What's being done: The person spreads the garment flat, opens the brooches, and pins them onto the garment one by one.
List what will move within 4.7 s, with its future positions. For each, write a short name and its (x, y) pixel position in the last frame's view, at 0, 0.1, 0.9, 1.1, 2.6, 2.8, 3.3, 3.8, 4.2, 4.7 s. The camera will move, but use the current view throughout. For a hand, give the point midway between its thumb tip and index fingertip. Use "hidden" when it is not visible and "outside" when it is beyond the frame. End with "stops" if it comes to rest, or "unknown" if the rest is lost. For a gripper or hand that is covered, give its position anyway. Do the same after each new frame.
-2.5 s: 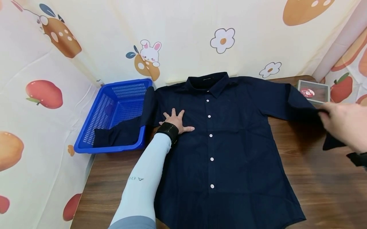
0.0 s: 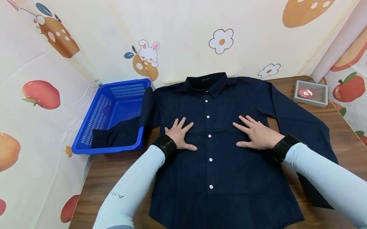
gray hinged display case: (311, 94) (311, 94) (311, 94) (311, 94) (311, 89) (310, 89) (310, 88) (296, 84) (273, 84) (239, 94)
round red brooch: (305, 93) (305, 93) (305, 93) (305, 93) (305, 93) (305, 93) (303, 91) (291, 86) (269, 86) (237, 96)
right hand: (236, 134) (237, 135) (238, 133) (248, 123) (303, 98) (304, 99) (305, 96) (290, 91) (271, 94) (244, 106)

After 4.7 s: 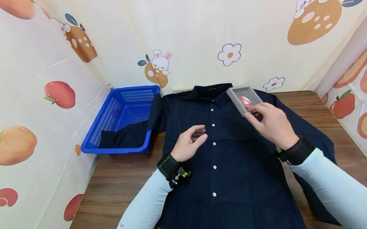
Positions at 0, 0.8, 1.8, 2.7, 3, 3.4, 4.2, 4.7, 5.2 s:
gray hinged display case: (246, 102) (213, 120) (202, 125) (207, 133) (208, 128) (211, 125) (206, 123) (209, 125) (210, 127)
round red brooch: (245, 102) (210, 125) (198, 127) (202, 129) (204, 123) (209, 120) (203, 118) (206, 120) (208, 123)
left hand: (206, 132) (209, 128) (197, 125) (195, 122) (198, 124) (201, 127) (196, 126) (199, 125) (212, 135)
right hand: (250, 114) (214, 141) (223, 122) (219, 122) (223, 119) (227, 118) (225, 126) (217, 139) (219, 136)

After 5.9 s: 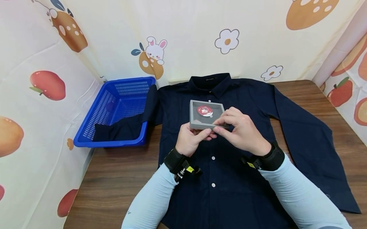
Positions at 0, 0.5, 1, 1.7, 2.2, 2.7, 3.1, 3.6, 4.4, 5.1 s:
gray hinged display case: (207, 114) (207, 114) (208, 114) (210, 114) (212, 114) (215, 118) (217, 118) (221, 114) (224, 110) (220, 107)
round red brooch: (205, 111) (204, 111) (206, 110) (208, 109) (210, 109) (212, 111) (214, 113) (218, 114) (220, 116) (217, 113)
right hand: (216, 128) (215, 129) (216, 128) (216, 129) (218, 127) (225, 117) (237, 104) (244, 97) (245, 95) (235, 101)

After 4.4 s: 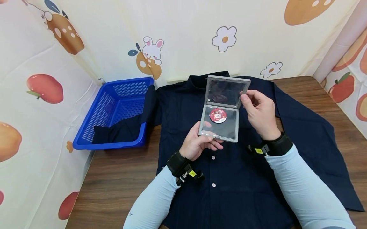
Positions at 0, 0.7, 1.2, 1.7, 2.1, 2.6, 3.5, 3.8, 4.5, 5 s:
gray hinged display case: (222, 109) (218, 107) (219, 106) (219, 107) (216, 110) (214, 112) (213, 114) (213, 113) (233, 103) (240, 102)
round red brooch: (218, 116) (215, 113) (215, 112) (216, 114) (213, 117) (212, 120) (211, 121) (209, 122) (198, 121) (200, 132)
left hand: (212, 132) (210, 129) (211, 127) (198, 119) (204, 122) (215, 122) (214, 121) (212, 122) (200, 121) (201, 132)
right hand: (243, 93) (233, 100) (233, 100) (233, 101) (230, 103) (227, 105) (226, 107) (227, 106) (247, 96) (252, 96)

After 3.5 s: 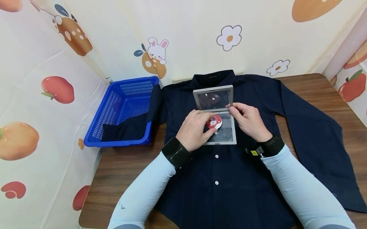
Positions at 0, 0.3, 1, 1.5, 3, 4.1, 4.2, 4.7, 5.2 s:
gray hinged display case: (217, 114) (217, 113) (236, 103) (243, 102) (243, 102) (240, 103) (239, 103) (237, 104) (239, 112)
round red brooch: (214, 122) (212, 122) (202, 121) (204, 132) (202, 139) hidden hidden hidden hidden
left hand: (217, 122) (215, 122) (204, 121) (205, 131) (204, 138) (222, 130) (223, 131) (223, 134) (222, 136)
right hand: (229, 107) (230, 107) (250, 97) (256, 97) (256, 95) (253, 96) (252, 96) (251, 98) (258, 91)

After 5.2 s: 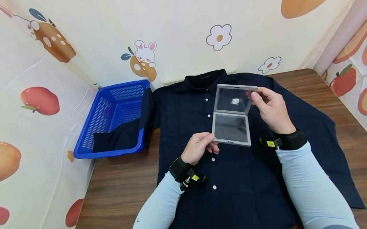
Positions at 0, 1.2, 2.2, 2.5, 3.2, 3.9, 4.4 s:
gray hinged display case: (232, 114) (224, 114) (210, 106) (209, 105) (209, 106) (208, 106) (206, 105)
left hand: (217, 140) (212, 133) (203, 126) (202, 125) (200, 124) (202, 127) (198, 121)
right hand: (251, 92) (251, 93) (233, 118) (232, 118) (231, 119) (230, 121) (227, 117)

